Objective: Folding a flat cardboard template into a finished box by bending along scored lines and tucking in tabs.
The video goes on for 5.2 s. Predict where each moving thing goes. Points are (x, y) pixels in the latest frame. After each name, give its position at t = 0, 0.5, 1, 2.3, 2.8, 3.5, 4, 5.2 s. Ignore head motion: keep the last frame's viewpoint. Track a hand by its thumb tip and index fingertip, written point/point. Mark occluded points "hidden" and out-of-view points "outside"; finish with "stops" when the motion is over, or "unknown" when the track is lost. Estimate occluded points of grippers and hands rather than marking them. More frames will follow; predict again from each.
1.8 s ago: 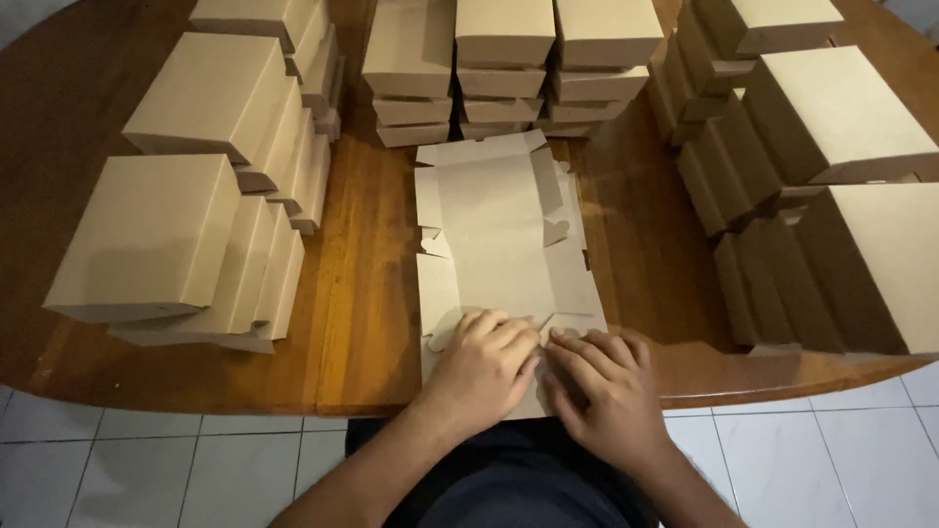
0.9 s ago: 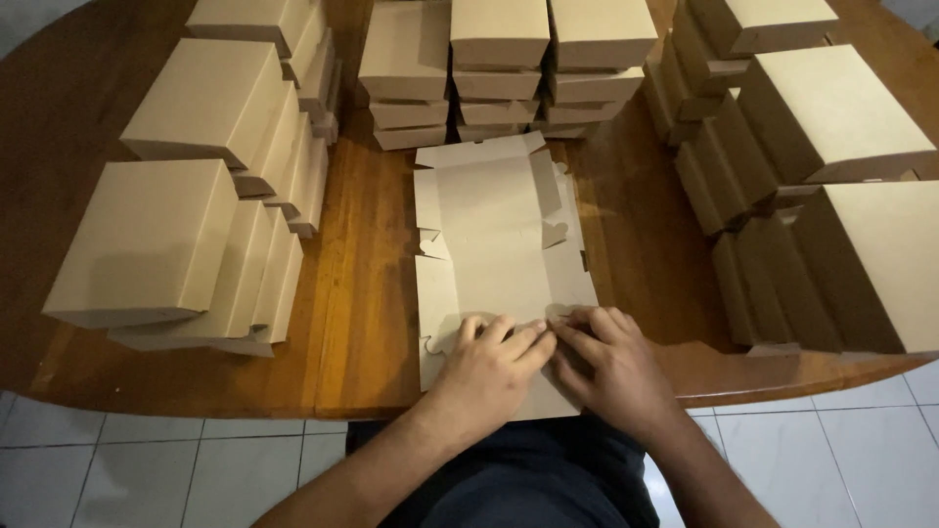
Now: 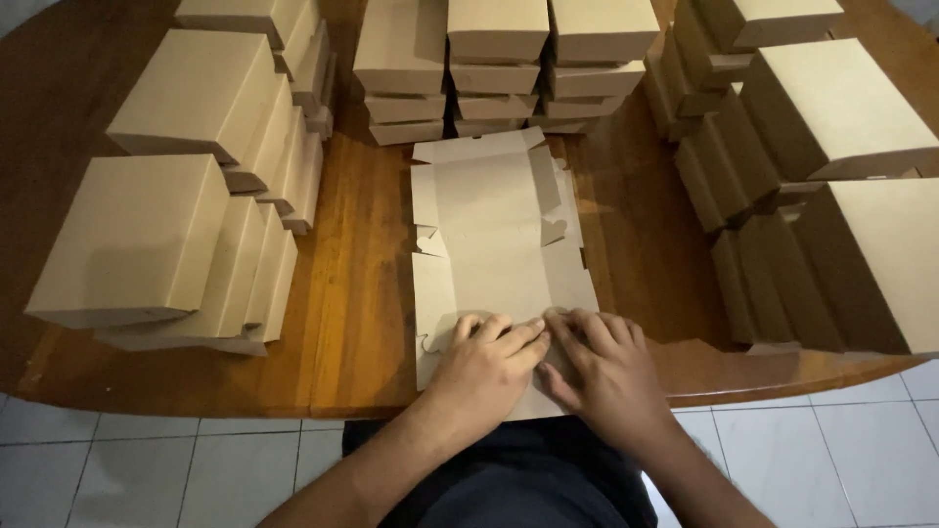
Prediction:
left hand: (533, 357)/(547, 335) (526, 362)/(553, 337) (529, 367)/(549, 338) (521, 365)/(545, 342) (466, 347)/(417, 343) (466, 344)/(415, 348) (466, 343)/(412, 354) (467, 399)/(460, 348)
right hand: (542, 369)/(548, 315) (561, 396)/(560, 344) (536, 388)/(546, 315) (545, 375)/(546, 324) (564, 329)/(562, 289) (561, 329)/(563, 295) (561, 330)/(564, 295) (469, 358)/(461, 343)

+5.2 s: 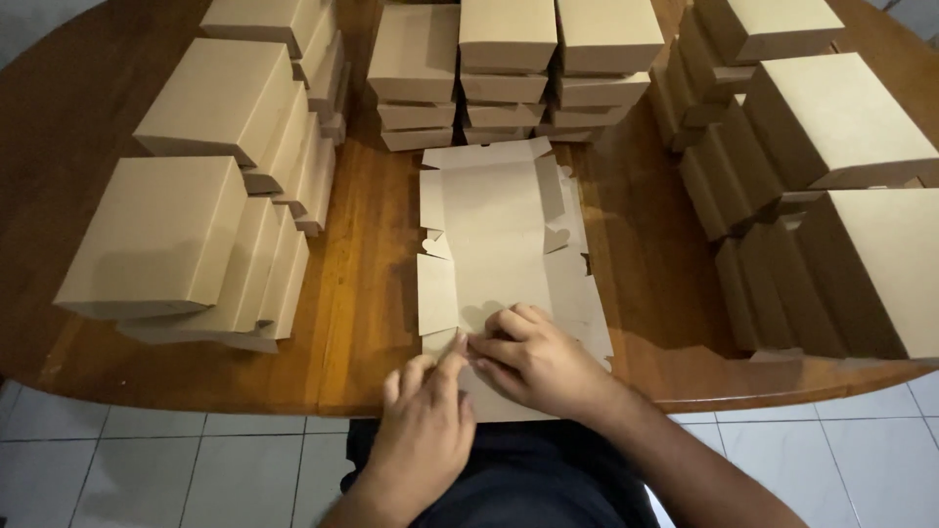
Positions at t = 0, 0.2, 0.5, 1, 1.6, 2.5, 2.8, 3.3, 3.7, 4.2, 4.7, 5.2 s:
brown die-cut cardboard box template: (500, 270) (501, 271) (501, 270) (501, 270) (501, 271) (491, 254) (491, 247) (498, 256) (499, 240) stops
left hand: (471, 402)/(464, 352) (490, 401)/(475, 341) (488, 424)/(472, 360) (484, 429)/(473, 353) (471, 442)/(470, 380) (434, 344)/(434, 344) (433, 330)/(433, 327) (440, 305)/(459, 283) (456, 259)/(444, 236) (454, 252)/(428, 216) (457, 254)/(456, 231) (493, 273)/(487, 249)
right hand: (474, 360)/(466, 346) (481, 361)/(481, 355) (472, 375)/(463, 339) (473, 384)/(466, 342) (473, 371)/(465, 341) (579, 368)/(552, 314) (593, 297)/(558, 282) (559, 284)/(562, 276) (549, 235)/(562, 210) (541, 247)/(569, 177) (540, 260)/(542, 225) (527, 263)/(509, 224)

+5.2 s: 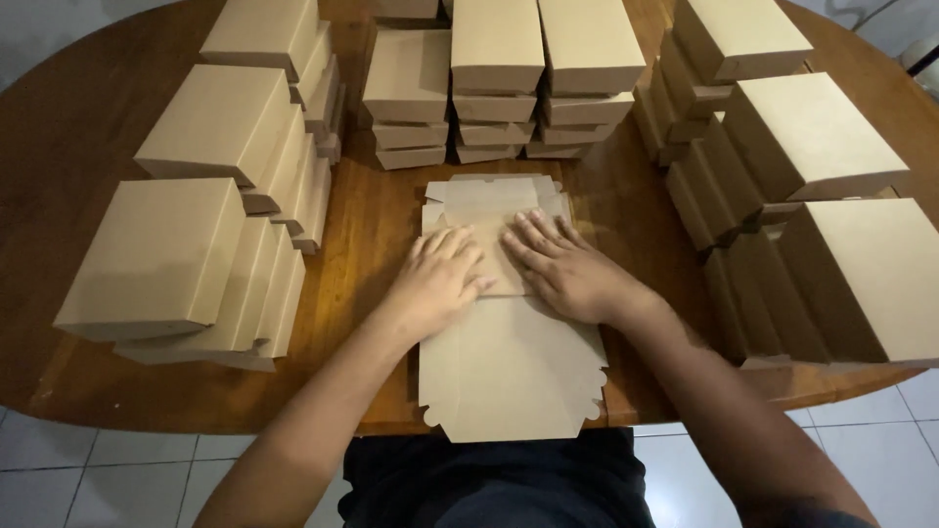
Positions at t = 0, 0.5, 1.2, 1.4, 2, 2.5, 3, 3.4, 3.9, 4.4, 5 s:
brown die-cut cardboard box template: (493, 254) (492, 254) (492, 252) (491, 252) (491, 252) (492, 251) (494, 250) (494, 245) (504, 234) (510, 279) (519, 300)
left hand: (489, 286)/(482, 263) (498, 298)/(489, 249) (489, 297)/(464, 233) (499, 295)/(465, 222) (464, 301)/(426, 215) (498, 296)/(460, 204) (462, 299)/(437, 213) (464, 286)/(444, 205) (450, 276)/(437, 217) (459, 376)/(499, 321) (584, 240)/(594, 183)
right hand: (522, 276)/(504, 239) (496, 293)/(497, 235) (505, 297)/(504, 219) (500, 296)/(507, 213) (533, 297)/(543, 193) (509, 298)/(537, 182) (532, 292)/(565, 190) (542, 219)/(556, 194) (586, 183)/(581, 176) (591, 187)/(592, 188) (591, 213)/(591, 207)

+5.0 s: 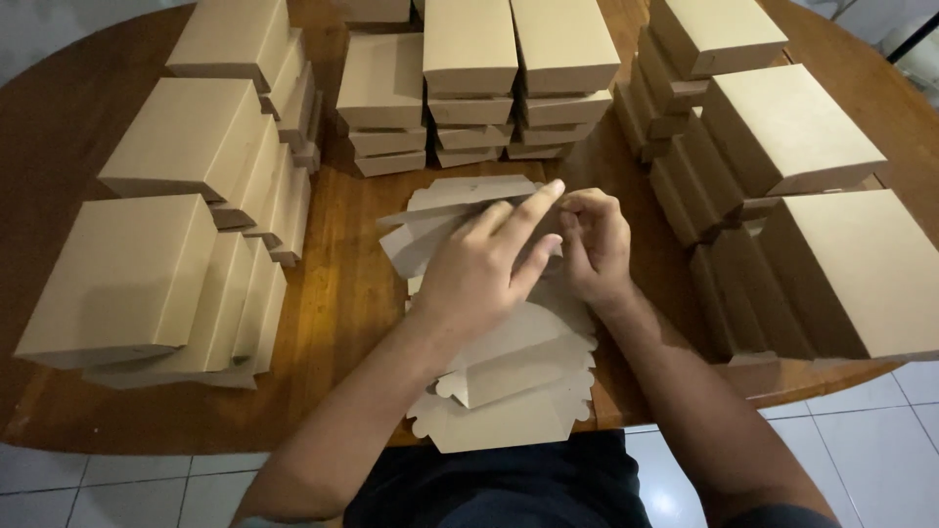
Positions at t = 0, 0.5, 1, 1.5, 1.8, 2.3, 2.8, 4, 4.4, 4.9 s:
left hand: (557, 243)/(563, 184) (517, 238)/(487, 223) (509, 235)/(462, 231) (514, 230)/(498, 227) (515, 232)/(503, 229) (515, 232)/(510, 233) (515, 231)/(510, 234) (511, 232)/(510, 248) (512, 237)/(515, 243) (524, 243)/(521, 244)
right hand: (567, 214)/(567, 208) (545, 218)/(544, 216) (545, 212)/(541, 216) (539, 215)/(541, 219) (542, 216)/(540, 227) (536, 220)/(534, 229) (534, 218)/(530, 224) (530, 228)/(527, 229) (522, 237)/(522, 231) (531, 229)/(536, 208)

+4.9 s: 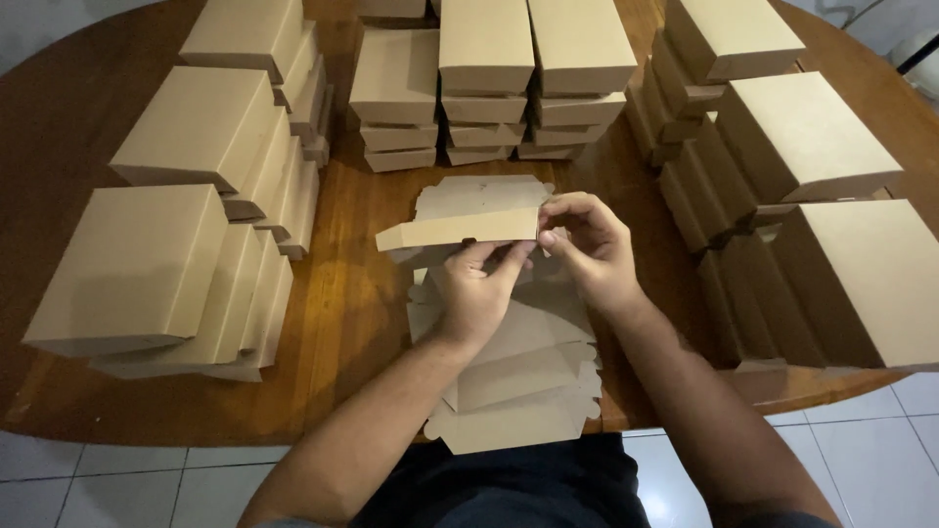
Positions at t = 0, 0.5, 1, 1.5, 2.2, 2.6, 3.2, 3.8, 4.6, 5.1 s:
left hand: (536, 245)/(533, 246) (541, 246)/(537, 238) (551, 253)/(544, 236) (524, 262)/(540, 255) (421, 206)/(482, 183) (481, 214)/(478, 185) (479, 220)/(478, 194) (468, 222)/(463, 215) (476, 223)/(472, 227) (480, 236)/(476, 231)
right hand: (543, 231)/(549, 210) (544, 229)/(544, 208) (552, 222)/(548, 204) (586, 220)/(575, 164) (586, 224)/(579, 162) (572, 224)/(579, 162) (489, 218)/(490, 219) (475, 232)/(487, 229) (486, 231)/(489, 231) (487, 230)/(493, 233)

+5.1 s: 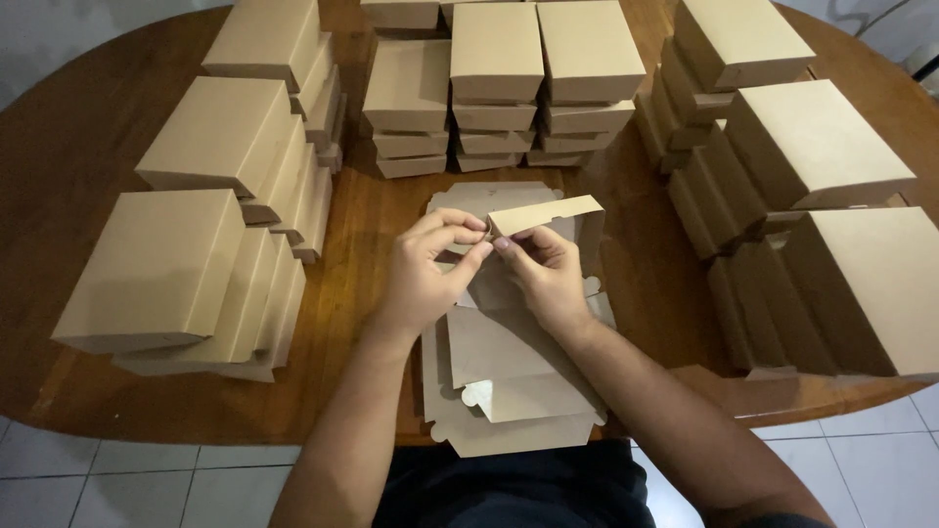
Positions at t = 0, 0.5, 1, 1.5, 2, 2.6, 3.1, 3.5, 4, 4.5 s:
left hand: (489, 243)/(486, 238) (484, 241)/(479, 237) (494, 241)/(493, 243) (497, 240)/(493, 243) (506, 241)/(492, 228) (488, 231)/(476, 216) (494, 239)/(491, 225) (492, 257)/(500, 199) (467, 250)/(456, 181) (456, 249)/(445, 173)
right hand: (497, 237)/(502, 241) (506, 235)/(502, 240) (497, 237)/(494, 234) (498, 240)/(498, 237) (504, 235)/(502, 241) (490, 247)/(491, 248) (504, 249)/(508, 268) (496, 248)/(503, 275) (569, 440)/(584, 450) unknown

